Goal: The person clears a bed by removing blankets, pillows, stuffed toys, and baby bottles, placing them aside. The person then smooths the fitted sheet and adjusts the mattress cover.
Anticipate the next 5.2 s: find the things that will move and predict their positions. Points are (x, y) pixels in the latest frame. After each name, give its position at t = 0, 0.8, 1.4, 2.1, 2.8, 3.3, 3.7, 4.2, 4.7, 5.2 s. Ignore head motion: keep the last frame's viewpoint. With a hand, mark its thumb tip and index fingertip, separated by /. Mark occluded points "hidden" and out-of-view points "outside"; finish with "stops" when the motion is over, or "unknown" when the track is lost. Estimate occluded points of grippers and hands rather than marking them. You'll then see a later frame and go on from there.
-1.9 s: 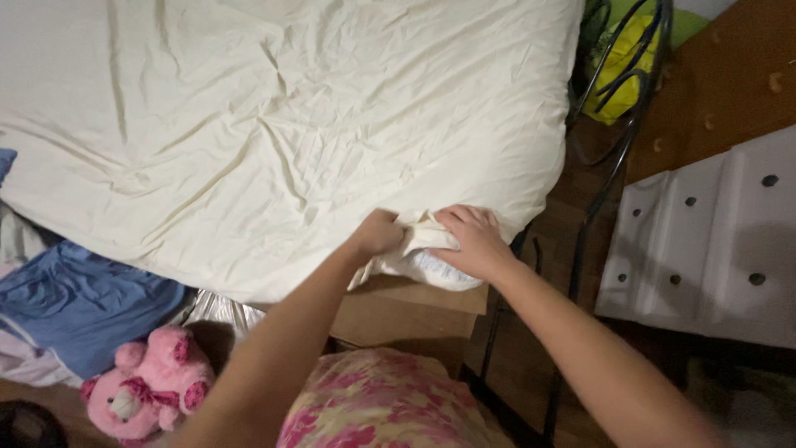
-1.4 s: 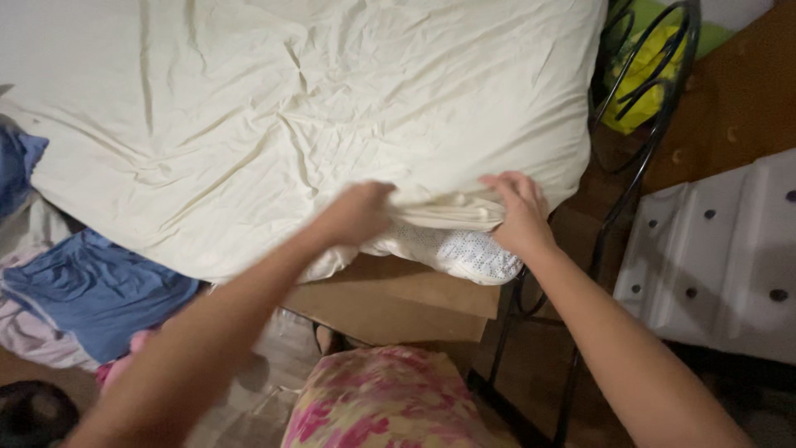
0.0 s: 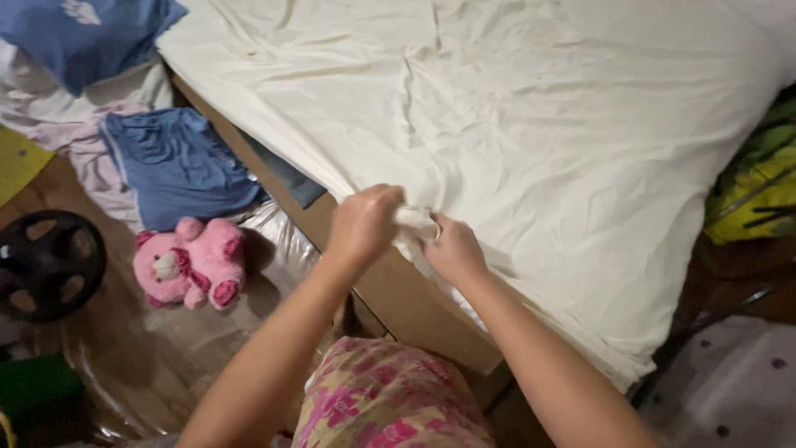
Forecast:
cream fitted sheet: (498, 131) (471, 127) (456, 132) (480, 137) (572, 214) (594, 204) (651, 195) (646, 123) (622, 60) (588, 61)
white patterned mattress: (454, 292) (454, 292) (454, 292) (454, 292) (454, 292) (580, 374) (566, 340) (553, 225) (508, 148) (512, 175)
left hand: (385, 214)/(396, 203) (264, 161)/(271, 158) (505, 297)/(511, 278) (545, 267)/(547, 260) (607, 370)/(589, 345) (622, 349)/(602, 342) (612, 335)/(586, 316) (574, 195)/(561, 212) (507, 115)/(505, 129) (572, 142)/(539, 171)
right hand: (421, 237)/(424, 216) (546, 315)/(545, 289) (521, 304)/(523, 285) (559, 336)/(585, 313) (640, 331)/(635, 320) (635, 314)/(629, 300) (663, 276)/(653, 264) (651, 241)/(650, 200) (637, 178)/(660, 111) (612, 146)/(612, 109)

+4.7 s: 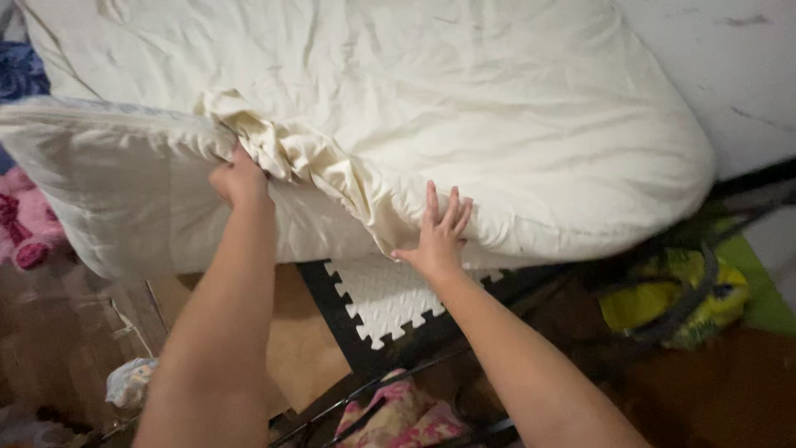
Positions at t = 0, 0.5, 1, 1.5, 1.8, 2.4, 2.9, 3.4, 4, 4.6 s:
cream fitted sheet: (398, 112) (385, 100) (412, 90) (490, 44) (500, 33) (537, 11) outside outside outside outside
white patterned mattress: (143, 187) (163, 223) (221, 271) (398, 227) (421, 255) (415, 296) (426, 251) (601, 213) (696, 146) (683, 126)
left hand: (240, 144)/(250, 161) (337, 195)/(311, 220) (334, 146)/(348, 149) outside (230, 42)/(242, 34) (572, 115)/(584, 123) (501, 12)/(526, 8) (505, 52)/(506, 55) outside outside
right hand: (395, 259)/(433, 186) (408, 211)/(407, 168) (426, 247)/(433, 209) (519, 192)/(514, 159) (585, 206)/(574, 188) (611, 156)/(595, 133) (670, 191)/(687, 145) outside outside outside

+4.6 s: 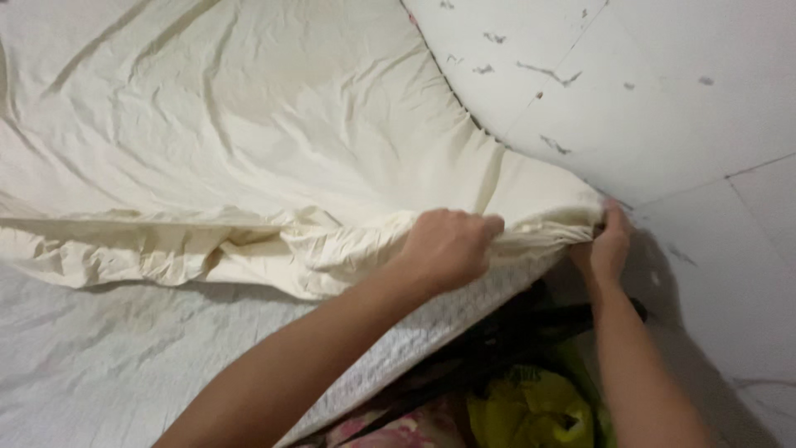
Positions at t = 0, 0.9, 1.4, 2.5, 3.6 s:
cream fitted sheet: (261, 143) (189, 102) (153, 120) (129, 161) outside
white patterned mattress: (236, 342) (224, 356) stops
left hand: (475, 241)/(486, 243) (296, 177)/(306, 178) (249, 201)/(263, 183) (168, 300)/(165, 283) outside
right hand: (565, 224)/(601, 204) (461, 12)/(452, 32) (336, 174)/(336, 147) (301, 224)/(301, 206) outside

